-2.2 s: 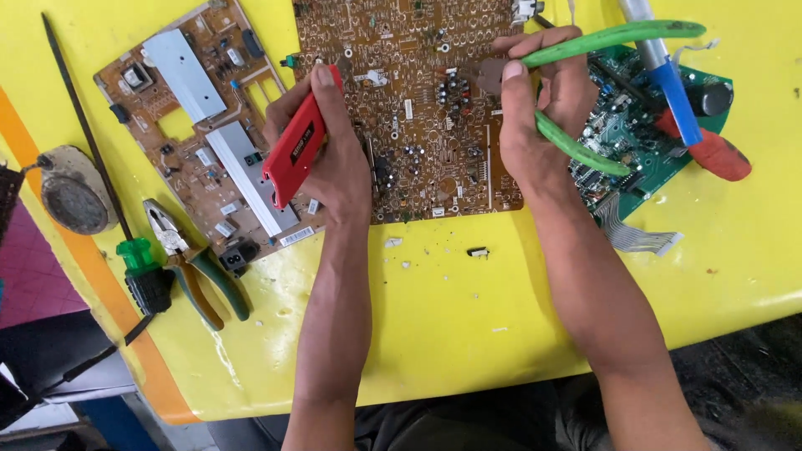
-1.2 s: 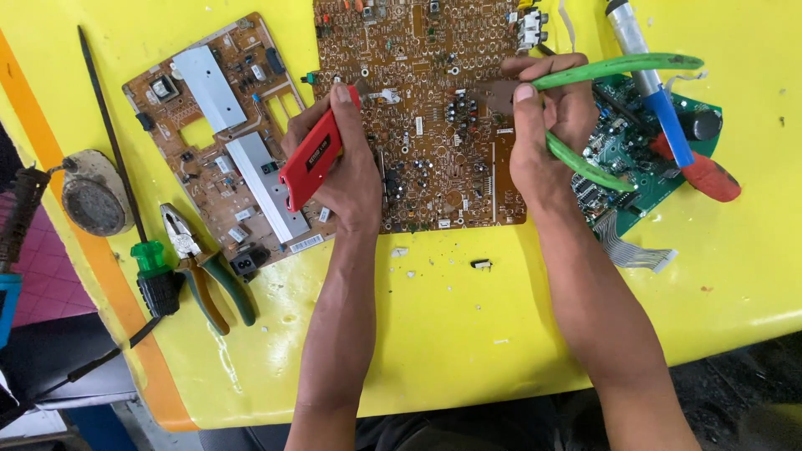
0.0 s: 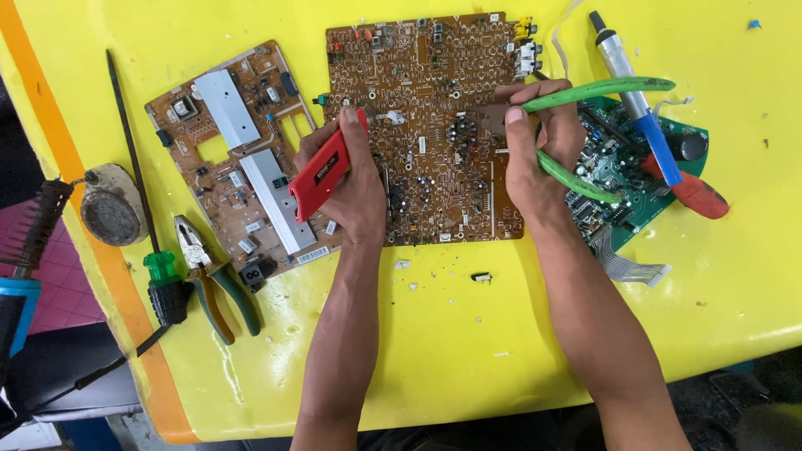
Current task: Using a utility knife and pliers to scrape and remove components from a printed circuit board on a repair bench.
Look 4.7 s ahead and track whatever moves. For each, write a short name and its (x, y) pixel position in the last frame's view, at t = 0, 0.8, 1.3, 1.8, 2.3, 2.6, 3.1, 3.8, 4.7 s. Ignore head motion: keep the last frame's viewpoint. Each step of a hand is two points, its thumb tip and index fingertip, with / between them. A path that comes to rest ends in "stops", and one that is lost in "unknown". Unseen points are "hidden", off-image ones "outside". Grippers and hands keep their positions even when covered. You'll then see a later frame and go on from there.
red utility knife: (323, 169) (325, 173) (326, 168) (335, 169) (358, 174) (375, 167) (375, 165) (384, 167) (388, 167)
left hand: (349, 120)/(344, 125) (349, 114)/(339, 117) (352, 115)/(345, 119) (365, 112)/(357, 113) (397, 125)/(383, 122) (415, 124)/(401, 119) (418, 127)/(404, 121) (430, 131)/(414, 125) (433, 132)/(419, 125)

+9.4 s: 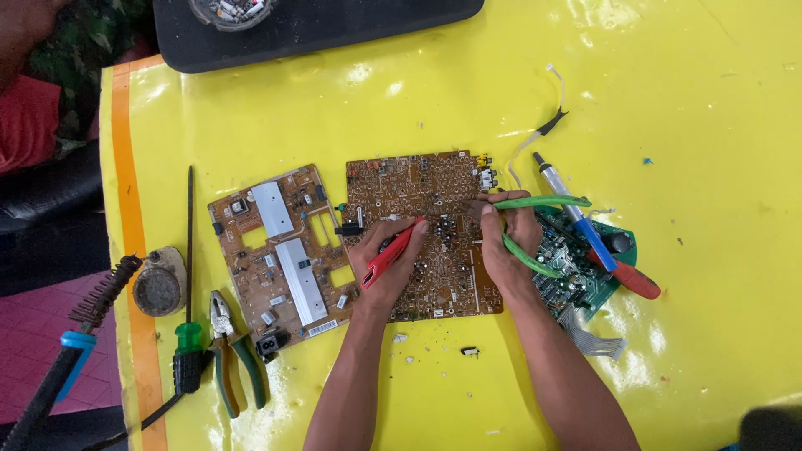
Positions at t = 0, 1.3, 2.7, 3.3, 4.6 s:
red utility knife: (391, 252) (383, 244) (375, 238) (369, 242) (371, 244)
green-handled cutting pliers: (513, 220) (505, 201) (472, 214) (499, 206) (492, 210)
left hand: (423, 226)/(415, 222) (413, 216)/(397, 207) (405, 213)/(389, 205) stops
right hand: (491, 205)/(491, 201) (477, 189)/(481, 184) (454, 199)/(457, 193) (479, 189)/(478, 185) (474, 202)/(472, 196)

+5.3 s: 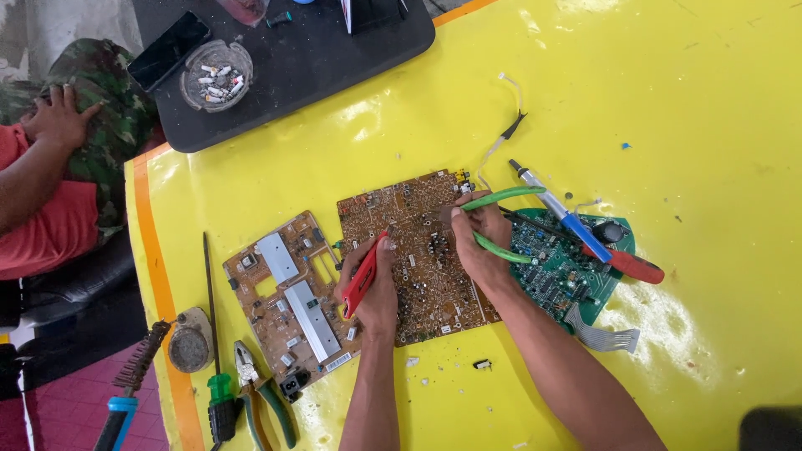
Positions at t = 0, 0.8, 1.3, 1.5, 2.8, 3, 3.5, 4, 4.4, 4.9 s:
red utility knife: (363, 274) (362, 276) (361, 277) (358, 277) (349, 276) (348, 276) (347, 278) (348, 276) stops
left hand: (388, 240)/(375, 238) (386, 241)/(372, 237) (381, 242)/(365, 239) (374, 242)/(359, 242) (368, 241)/(356, 241) (368, 241)/(357, 241) (362, 242)/(351, 242) (367, 241)/(354, 241) (372, 241)/(358, 241) (379, 237)/(364, 239)

